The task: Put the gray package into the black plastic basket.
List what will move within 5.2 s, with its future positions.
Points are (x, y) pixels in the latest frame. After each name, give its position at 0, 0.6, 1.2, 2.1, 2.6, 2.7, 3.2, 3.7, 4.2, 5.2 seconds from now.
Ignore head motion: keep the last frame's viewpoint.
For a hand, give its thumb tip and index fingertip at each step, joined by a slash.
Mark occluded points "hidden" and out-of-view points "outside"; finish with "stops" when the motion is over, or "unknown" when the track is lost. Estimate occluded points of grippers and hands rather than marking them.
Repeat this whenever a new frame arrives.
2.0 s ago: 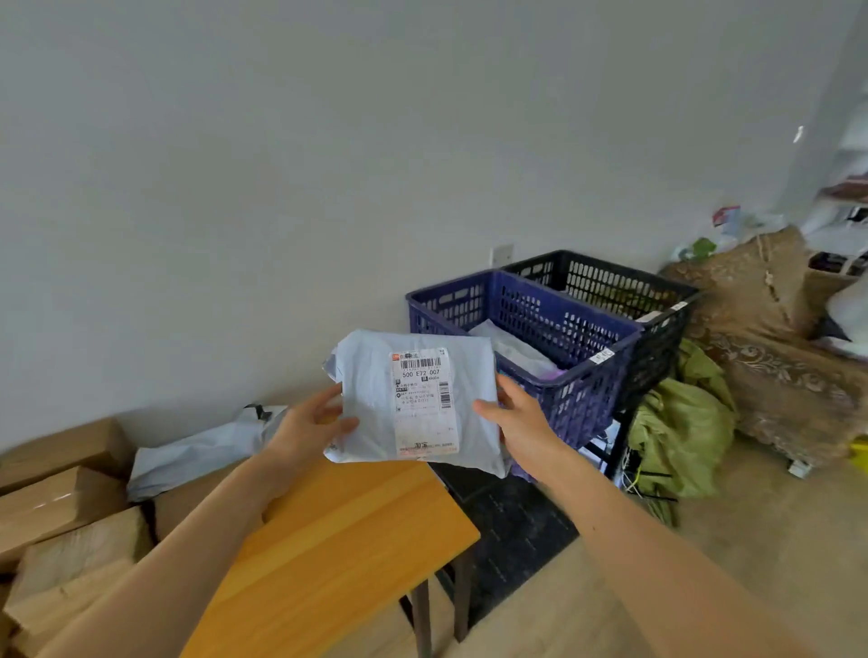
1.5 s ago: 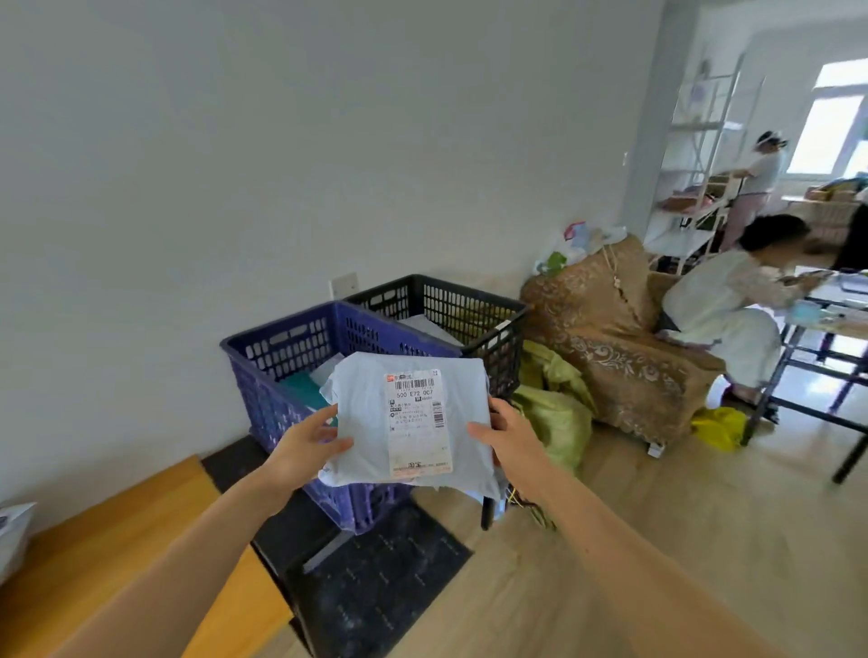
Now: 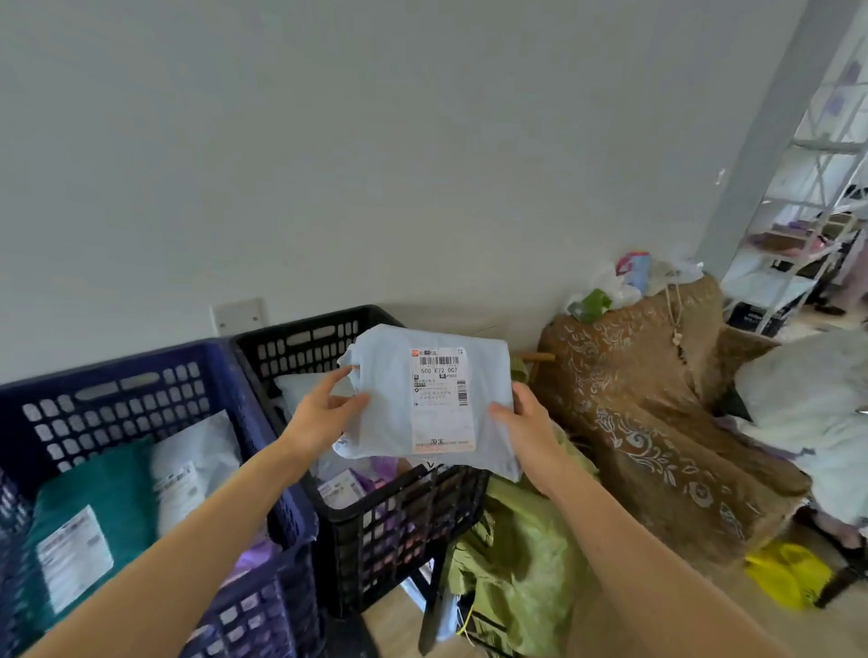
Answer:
gray poly mailer package: (427, 400) (393, 354) (342, 366) (325, 400) (317, 402) (315, 399) (314, 393) (313, 406) (313, 406) (315, 394)
left hand: (368, 393)/(355, 365) (371, 352)/(323, 326) (318, 368)/(281, 367) (310, 385)/(271, 372) (304, 382)/(275, 370) (303, 379)/(278, 367) (307, 388)/(290, 371) (305, 400)/(284, 383) (306, 402)/(284, 390) (190, 373)/(158, 354)
right hand: (493, 404)/(496, 383) (440, 329)/(435, 316) (383, 334)/(381, 328) (360, 376)/(357, 368) (349, 373)/(351, 370) (345, 373)/(347, 367) (337, 370)/(324, 346) (325, 394)/(316, 375) (324, 394)/(315, 375) (230, 356)/(217, 341)

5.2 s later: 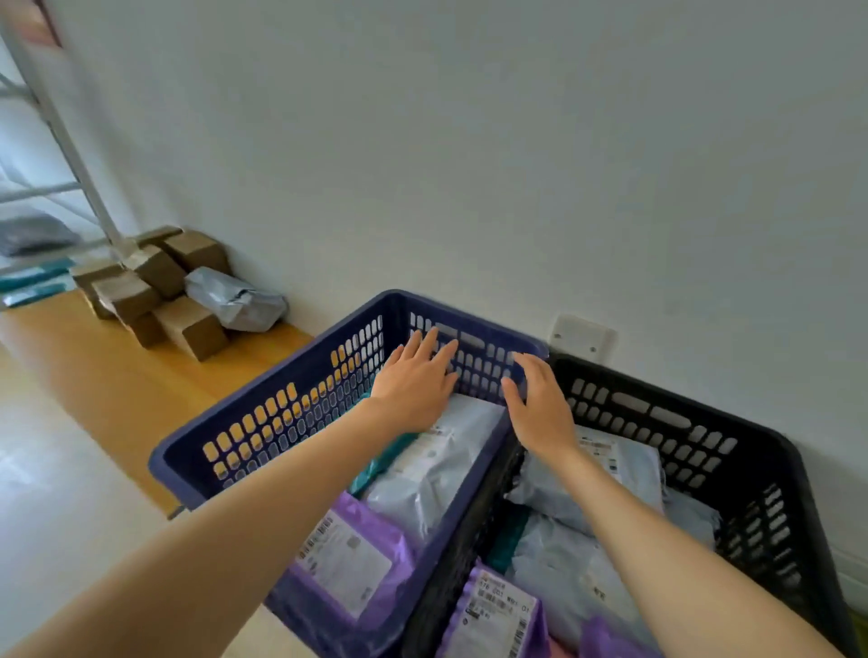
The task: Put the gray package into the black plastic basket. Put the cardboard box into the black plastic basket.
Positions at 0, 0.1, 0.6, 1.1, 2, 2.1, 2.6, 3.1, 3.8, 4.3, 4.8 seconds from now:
small cardboard box with white label: (191, 327) (191, 327) (191, 327) (191, 327) (191, 327) (191, 327) (193, 326) (193, 329) (128, 326) (88, 305) (61, 274)
left hand: (453, 366)/(452, 331) (401, 360)/(400, 322) (122, 352)/(124, 313) (71, 337)/(70, 315) (141, 307)/(149, 299) (147, 308)/(152, 303) (158, 311)/(160, 309) (151, 308)/(156, 319) (75, 283)/(102, 284) (25, 268)/(42, 277) outside/(31, 248)
right hand: (506, 374)/(513, 351) (458, 365)/(466, 341) (228, 342)/(245, 321) (161, 318)/(175, 301) (182, 316)/(202, 315) (183, 312)/(204, 316) (191, 321)/(211, 324) (177, 328)/(214, 331) (131, 311)/(154, 319) (92, 287)/(101, 318) (25, 272)/(65, 268)

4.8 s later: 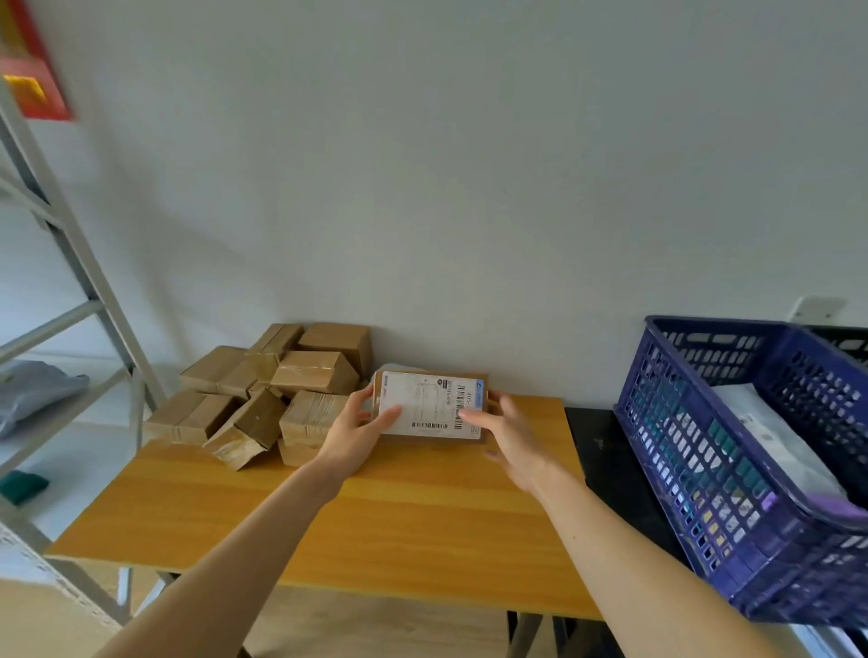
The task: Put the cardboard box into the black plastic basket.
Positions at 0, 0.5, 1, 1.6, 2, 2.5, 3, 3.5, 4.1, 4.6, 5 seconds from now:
small cardboard box with white label: (430, 404) (400, 405) (390, 368) (396, 382) (435, 405) (581, 459) outside outside outside outside outside
left hand: (396, 399)/(378, 385) (371, 401)/(339, 375) (378, 400)/(342, 371) (366, 400)/(363, 387) (405, 419)/(406, 389) (551, 464)/(549, 421) (863, 559)/(834, 497) outside outside outside outside
right hand: (456, 411)/(471, 391) (434, 411)/(437, 389) (388, 389)/(412, 361) (393, 405)/(419, 370) (435, 427)/(465, 394) (591, 485)/(616, 446) outside outside outside outside outside

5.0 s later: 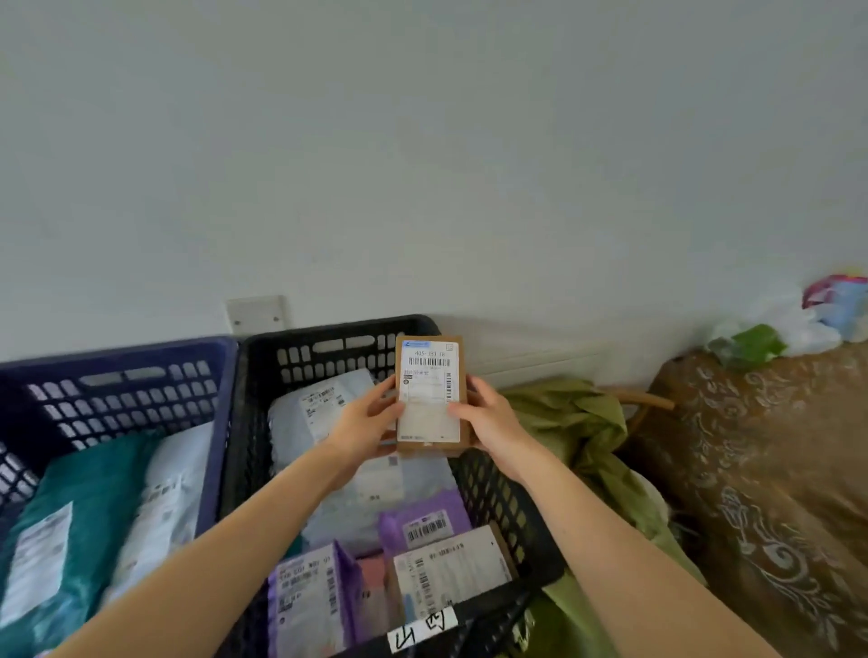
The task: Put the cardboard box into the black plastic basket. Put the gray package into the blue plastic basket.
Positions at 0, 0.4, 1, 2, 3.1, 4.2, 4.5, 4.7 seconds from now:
small cardboard box with white label: (431, 393) (422, 371) (401, 373) (404, 387) (416, 366) hidden hidden hidden
left hand: (401, 403)/(398, 371) (399, 383)/(395, 358) (385, 382)/(384, 369) (394, 421)/(378, 398) (331, 409)/(319, 378) outside unknown
right hand: (448, 400)/(454, 373) (430, 379)/(447, 347) (406, 376)/(415, 351) (391, 406)/(399, 376) (377, 373)/(378, 351) outside outside outside

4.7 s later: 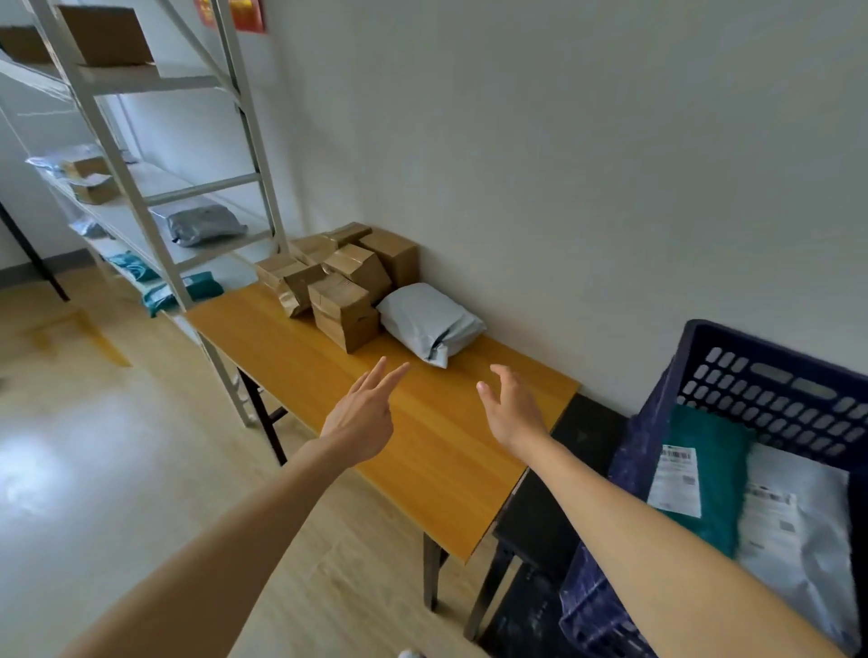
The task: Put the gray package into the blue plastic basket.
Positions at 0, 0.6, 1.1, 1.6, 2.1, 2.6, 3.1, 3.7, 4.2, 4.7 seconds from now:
gray poly mailer package with black seam: (430, 323) (430, 323) (430, 323) (433, 325) (438, 321) (435, 319) (392, 327) (337, 298) (329, 300) (347, 295)
left hand: (383, 399)/(409, 357) (384, 343)/(398, 318) (408, 301)/(411, 286) (410, 305)/(411, 294) (421, 292)/(426, 281) (424, 287)/(425, 288) (375, 312)/(379, 298) (324, 271)/(325, 273) (312, 281)/(314, 297) (311, 302)/(332, 303)
right hand: (480, 379)/(491, 362) (450, 338)/(462, 332) (449, 332)/(465, 341) (445, 337)/(443, 345) (458, 329)/(456, 341) (476, 324)/(471, 331) (477, 309)/(455, 325) (351, 326)/(381, 284) (353, 293)/(386, 269) (369, 270)/(406, 251)

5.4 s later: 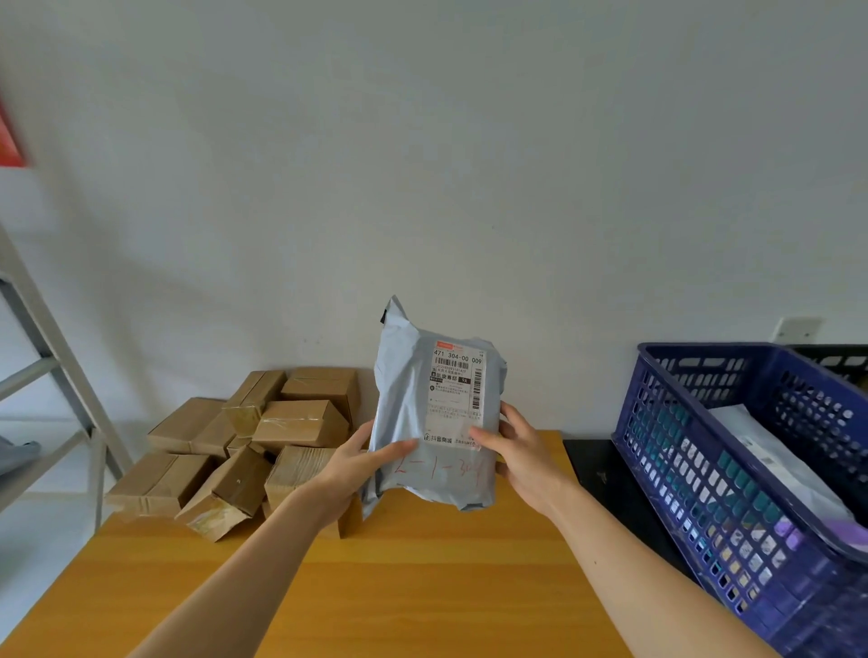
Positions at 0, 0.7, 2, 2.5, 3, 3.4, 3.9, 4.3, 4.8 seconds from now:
gray poly mailer package with black seam: (435, 412) (436, 419) outside outside outside outside (826, 431) (780, 430) (773, 419)
left hand: (419, 446)/(402, 427) (404, 427)/(402, 426) outside outside outside outside/(817, 378) (814, 430)/(759, 399) (778, 429)/(732, 406) (764, 424)/(739, 390)
right hand: (466, 431)/(474, 399) (471, 454)/(481, 412) outside outside outside outside (842, 420)/(822, 391) (783, 419)/(774, 398) (779, 417)/(765, 394)

